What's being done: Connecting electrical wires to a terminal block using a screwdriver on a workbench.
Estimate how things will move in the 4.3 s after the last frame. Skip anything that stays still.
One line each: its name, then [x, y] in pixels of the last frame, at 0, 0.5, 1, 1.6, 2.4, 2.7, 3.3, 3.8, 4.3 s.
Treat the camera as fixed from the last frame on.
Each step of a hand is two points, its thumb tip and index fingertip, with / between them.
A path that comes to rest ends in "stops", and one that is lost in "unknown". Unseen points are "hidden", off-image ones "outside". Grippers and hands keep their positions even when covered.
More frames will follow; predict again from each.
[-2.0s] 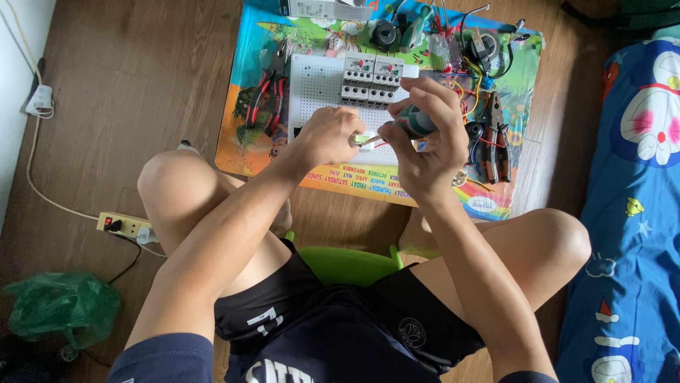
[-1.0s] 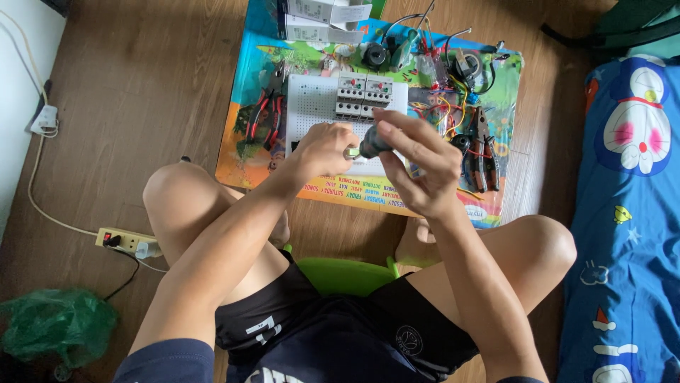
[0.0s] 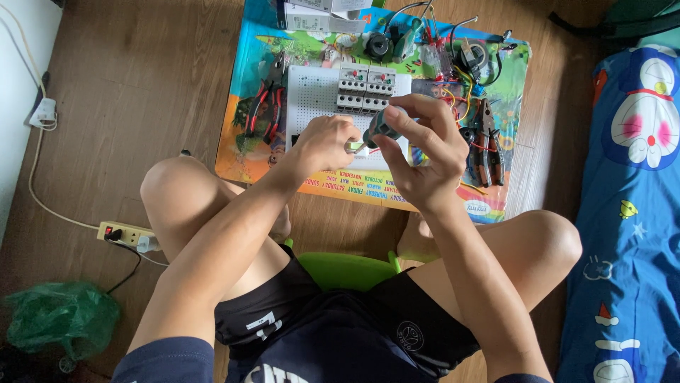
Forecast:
right hand: [382, 129]/[383, 107] [387, 135]/[373, 116] [372, 127]/[396, 100] [383, 127]/[385, 100] [385, 145]/[371, 119] [376, 132]/[377, 109] [397, 137]/[383, 108] [376, 127]/[395, 103] [401, 138]/[381, 115]

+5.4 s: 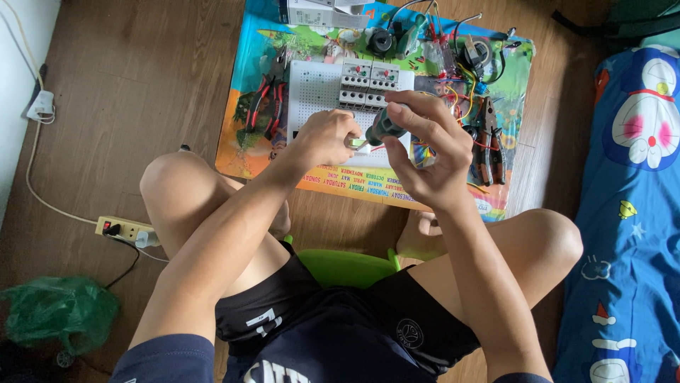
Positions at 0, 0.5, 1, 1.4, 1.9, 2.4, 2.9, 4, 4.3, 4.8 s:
right hand: [389, 134]/[388, 105] [373, 128]/[399, 97] [387, 135]/[382, 104] [372, 124]/[396, 97] [396, 136]/[380, 107] [369, 127]/[391, 100] [380, 137]/[379, 112] [379, 133]/[388, 109] [360, 139]/[393, 109] [390, 139]/[382, 111]

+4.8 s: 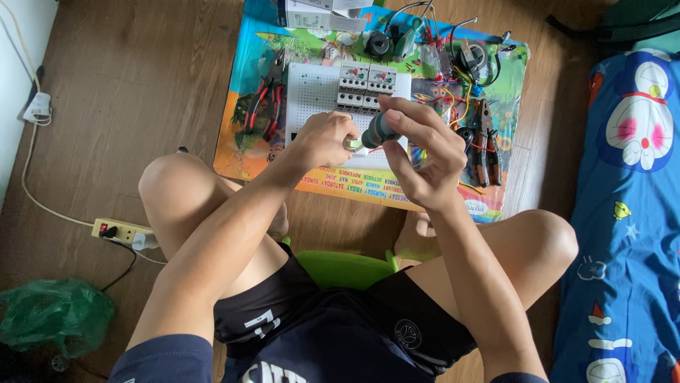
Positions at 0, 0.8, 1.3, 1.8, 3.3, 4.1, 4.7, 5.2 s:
green-handled screwdriver: [377, 131] [381, 127] [380, 125] [379, 128] [387, 128] [401, 121] [394, 125] [395, 114]
right hand: [389, 139]/[381, 112] [390, 131]/[383, 104] [365, 133]/[387, 104] [382, 137]/[384, 108] [373, 133]/[396, 106] [395, 130]/[428, 100] [381, 132]/[418, 102] [391, 114]/[418, 97]

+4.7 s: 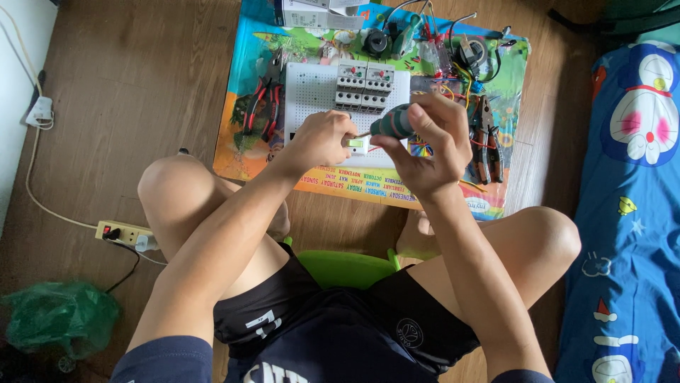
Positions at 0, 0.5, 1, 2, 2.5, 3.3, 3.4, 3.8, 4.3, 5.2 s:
green-handled screwdriver: [390, 124] [390, 113] [387, 112] [377, 123] [380, 119] [400, 98] [398, 99] [377, 116] [387, 105] [389, 101]
right hand: [377, 131]/[413, 101] [387, 113]/[413, 96] [389, 123]/[403, 94] [386, 134]/[384, 106] [364, 118]/[390, 99] [394, 94]/[429, 68] [389, 96]/[420, 71] [361, 126]/[382, 98] [375, 108]/[400, 77] [405, 107]/[402, 73]

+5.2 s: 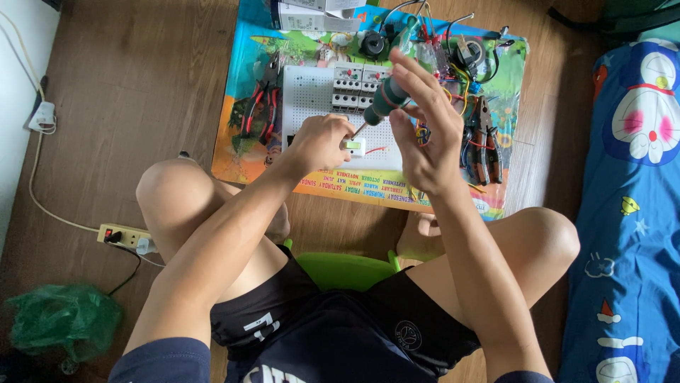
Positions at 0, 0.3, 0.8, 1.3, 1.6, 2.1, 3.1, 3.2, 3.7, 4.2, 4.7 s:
right hand: [398, 109]/[394, 75] [364, 111]/[386, 82] [385, 104]/[392, 75] [396, 104]/[391, 71] [372, 105]/[386, 79] [389, 104]/[390, 72] [367, 99]/[387, 70] [363, 103]/[390, 68] [387, 103]/[392, 73] [388, 105]/[383, 78] [370, 102]/[382, 73]

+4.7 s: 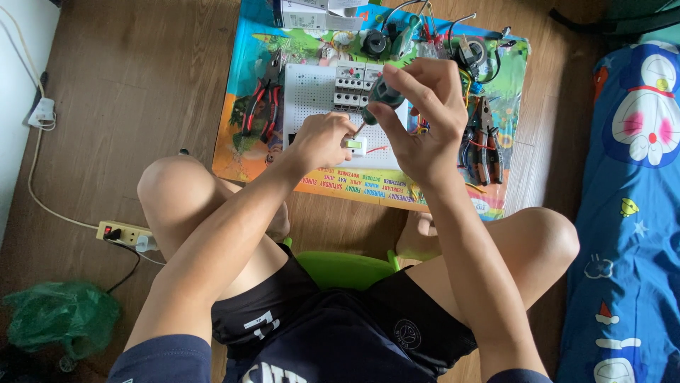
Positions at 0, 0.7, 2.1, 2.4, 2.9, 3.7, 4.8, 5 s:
green-handled screwdriver: [380, 99] [382, 100] [382, 81] [368, 94] [372, 97] [378, 95] stops
left hand: [352, 158]/[342, 149] [352, 157]/[353, 141] [353, 159]/[356, 140] [352, 156]/[349, 146] [350, 157]/[342, 148] [349, 156]/[346, 141] [350, 157]/[341, 148] [352, 157]/[344, 147]
right hand: [372, 100]/[385, 72] [366, 103]/[385, 75] [359, 85]/[393, 32] [383, 99]/[368, 43] [362, 100]/[367, 62] [365, 93]/[380, 55] [380, 99]/[377, 55] [381, 95]/[380, 49]

